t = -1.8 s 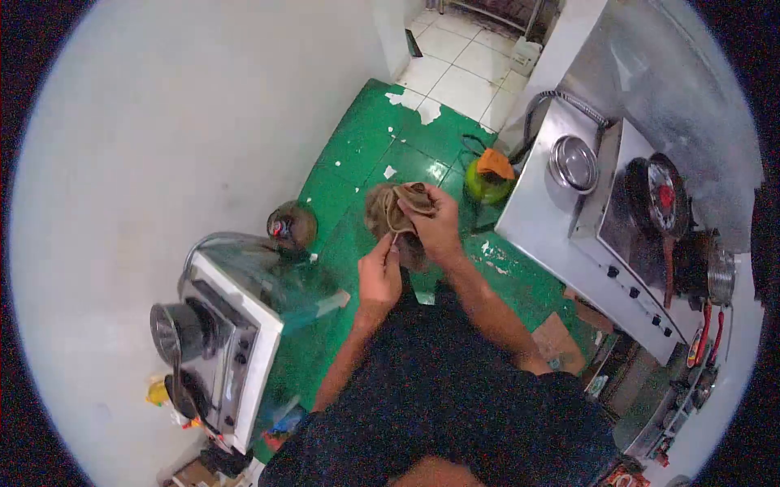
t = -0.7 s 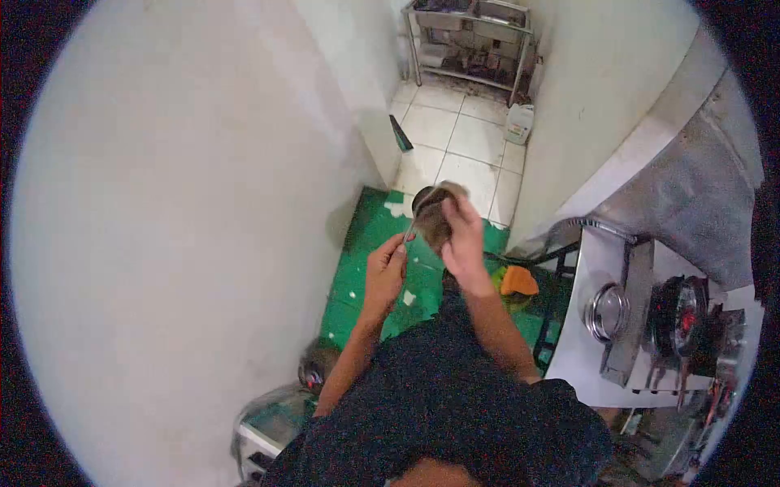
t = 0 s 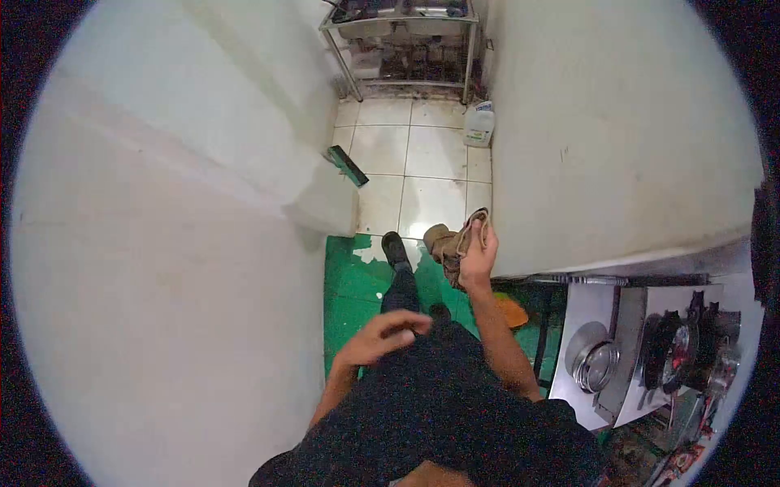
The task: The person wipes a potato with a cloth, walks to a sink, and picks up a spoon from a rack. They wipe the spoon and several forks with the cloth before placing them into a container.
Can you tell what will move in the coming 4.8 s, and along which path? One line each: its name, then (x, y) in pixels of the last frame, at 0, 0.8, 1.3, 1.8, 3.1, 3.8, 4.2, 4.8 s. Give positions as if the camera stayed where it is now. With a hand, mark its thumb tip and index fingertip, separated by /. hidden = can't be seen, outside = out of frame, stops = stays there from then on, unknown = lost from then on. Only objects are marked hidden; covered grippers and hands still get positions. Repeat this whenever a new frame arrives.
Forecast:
brown cloth: (453, 246) (366, 67) (391, 13) (396, 2) outside outside stops
metal spoon: hidden hidden (381, 0) outside outside outside stops
left hand: (415, 329)/(425, 326) (363, 39)/(364, 39) outside outside outside stops
right hand: (478, 220)/(467, 225) (367, 53)/(371, 53) (391, 9)/(392, 10) outside outside outside stops

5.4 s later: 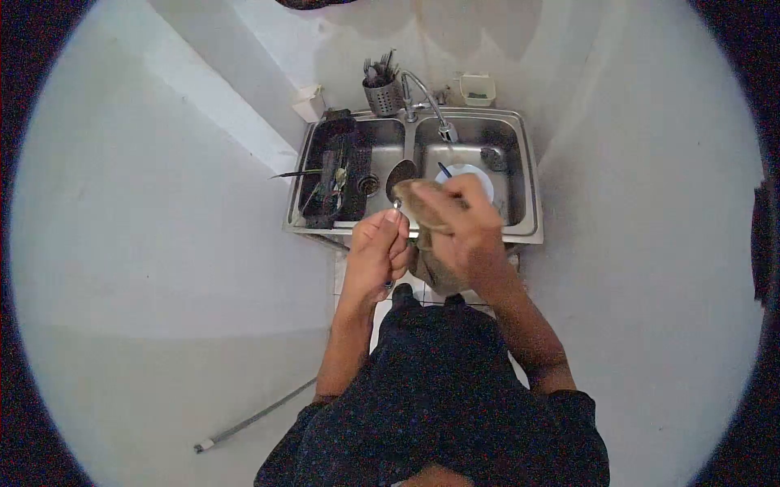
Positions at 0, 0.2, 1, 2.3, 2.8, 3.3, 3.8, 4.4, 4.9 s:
brown cloth: (425, 213) (419, 223) (432, 228) (436, 252) (433, 236) (433, 226) (439, 250) (450, 198) (429, 236)
metal spoon: (397, 205) (402, 195) (402, 210) (408, 225) (410, 229) (438, 233) (407, 205) stops
left hand: (391, 209)/(400, 235) (395, 211)/(403, 235) (398, 216)/(405, 238) (403, 231)/(409, 252) (403, 235)/(410, 255) (390, 238)/(410, 252) (402, 229)/(411, 255) (405, 234)/(406, 259) (405, 231)/(413, 252)
right hand: (432, 219)/(427, 187) (420, 234)/(411, 202) (431, 234)/(436, 198) (426, 222)/(409, 199) (421, 208)/(407, 203) (444, 187)/(434, 189) (442, 219)/(442, 197) (455, 208)/(451, 179) (428, 201)/(415, 201)

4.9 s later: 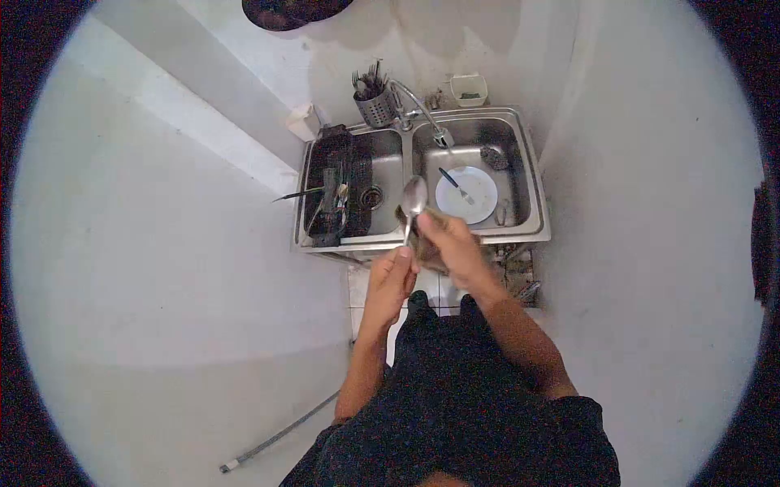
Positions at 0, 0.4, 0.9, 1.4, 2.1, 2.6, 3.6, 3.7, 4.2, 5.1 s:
brown cloth: (429, 251) (426, 265) (421, 281) (415, 268) (468, 261) (452, 224) (455, 224) (460, 228) (443, 243) (409, 260)
metal spoon: (409, 223) (431, 223) (394, 240) (378, 232) (377, 229) (418, 246) (444, 241) (448, 233) (435, 217) (370, 229)
left hand: (404, 249)/(414, 269) (384, 238)/(397, 248) (390, 230)/(410, 230) (395, 237)/(417, 244) (366, 238)/(396, 243) (406, 261)/(419, 270) (441, 271)/(445, 276) (440, 269)/(445, 274) (426, 257)/(433, 271) (370, 230)/(380, 228)
right hand: (424, 216)/(412, 216) (430, 219)/(421, 229) (403, 264)/(401, 260) (404, 268)/(403, 263) (476, 245)/(475, 224) (452, 211)/(443, 202) (457, 208)/(456, 204) (464, 203)/(463, 195) (441, 222)/(436, 219) (404, 272)/(404, 255)

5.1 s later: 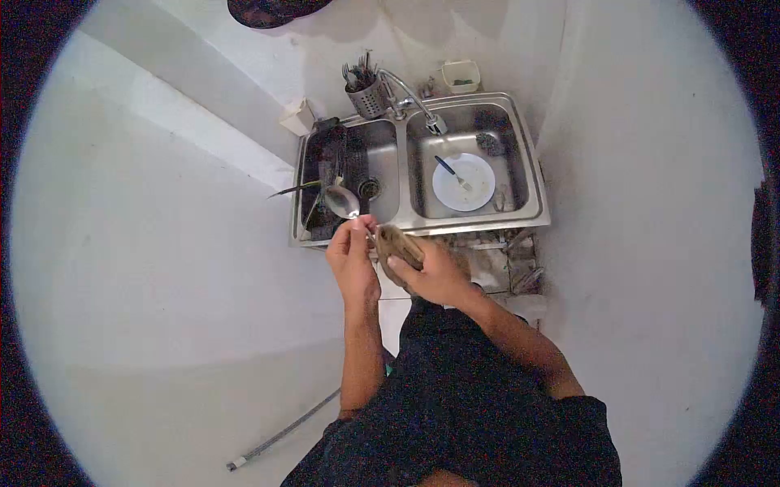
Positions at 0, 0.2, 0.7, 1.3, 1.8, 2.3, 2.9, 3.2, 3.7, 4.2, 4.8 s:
brown cloth: (399, 251) (415, 257) (410, 213) (397, 229) (399, 222) (416, 233) (420, 240) (433, 227) (418, 224) (398, 251) (388, 266)
metal spoon: (357, 220) (338, 220) (398, 232) (393, 208) (386, 203) (372, 233) (391, 227) (423, 214) (407, 198) (377, 214) (340, 221)
left hand: (357, 222)/(368, 219) (331, 222)/(349, 220) (401, 235)/(406, 252) (399, 239)/(402, 260) (385, 219)/(404, 223) (381, 238)/(391, 225) (397, 250)/(404, 236) (411, 261)/(417, 254) (412, 253)/(417, 267) (370, 228)/(382, 221) (329, 216)/(341, 209)
right hand: (393, 263)/(393, 246) (405, 249)/(408, 230) (409, 217)/(407, 196) (400, 233)/(392, 215) (400, 238)/(389, 214) (408, 210)/(399, 192) (403, 205)/(396, 210) (443, 181)/(431, 184) (409, 214)/(406, 218) (392, 234)/(400, 233) (376, 271)/(381, 259)

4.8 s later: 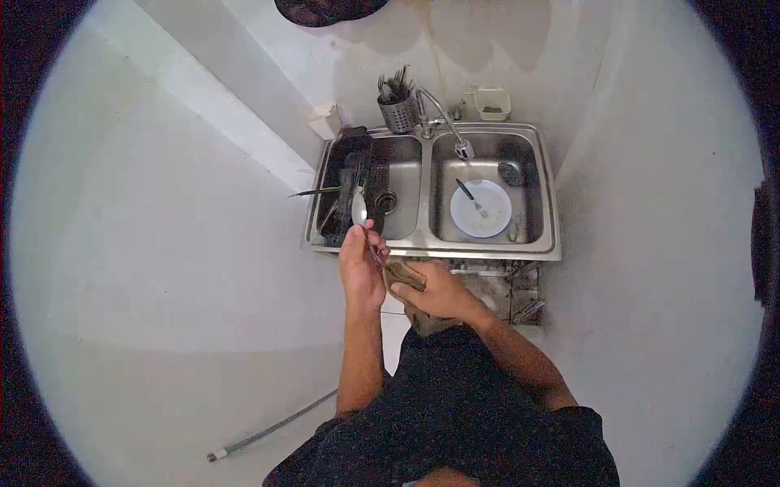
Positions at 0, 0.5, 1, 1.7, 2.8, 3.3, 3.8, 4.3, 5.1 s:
brown cloth: (408, 285) (461, 229) (413, 214) (412, 194) (391, 200) (397, 206) (392, 183) (366, 166) (370, 85)
metal spoon: (367, 234) (364, 197) (361, 105) (380, 87) hidden hidden hidden hidden hidden
shiny metal spoon: hidden hidden hidden hidden hidden hidden (335, 144) (360, 114) (361, 103)
left hand: (357, 227)/(370, 223) (384, 206)/(387, 207) (373, 106)/(373, 105) (384, 89)/(378, 84) (363, 173)/(360, 174) (361, 176)/(359, 176) (310, 130)/(311, 132) (347, 107)/(351, 115) (360, 106)/(374, 121)
right hand: (397, 288)/(401, 277) (401, 239)/(410, 231) (408, 209)/(419, 205) (411, 187)/(420, 186) (397, 184)/(410, 187) (397, 193)/(412, 192) (391, 172)/(411, 153) (360, 152)/(367, 150) (382, 105)/(363, 80)

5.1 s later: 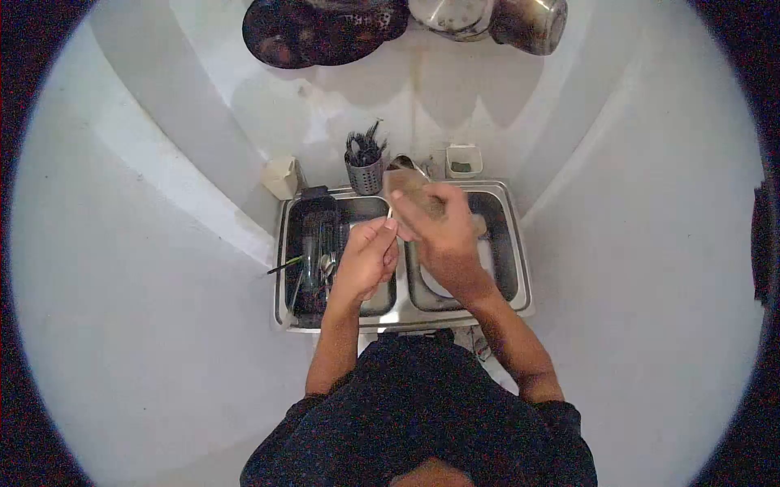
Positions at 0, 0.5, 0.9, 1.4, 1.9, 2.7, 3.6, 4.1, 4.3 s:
brown cloth: (412, 197) (414, 229) (404, 192) (418, 220) (415, 235) (423, 261) (403, 269) (392, 191) (381, 213)
shiny metal spoon: (391, 213) (385, 209) (384, 209) (387, 206) (404, 213) (400, 235) (348, 173) (381, 207) (383, 186)
left hand: (391, 218)/(408, 238) (388, 221)/(397, 243) (388, 220)/(396, 244) (389, 221)/(395, 245) (400, 228)/(406, 253) (384, 214)/(371, 198) (363, 188)/(377, 191) (382, 215)/(399, 224) (375, 219)/(387, 234)
right hand: (423, 223)/(407, 192) (415, 218)/(394, 191) (414, 207)/(382, 184) (427, 195)/(393, 165) (419, 196)/(405, 195) (395, 226)/(391, 210) (397, 240)/(395, 230) (403, 206)/(389, 175) (402, 226)/(375, 204)

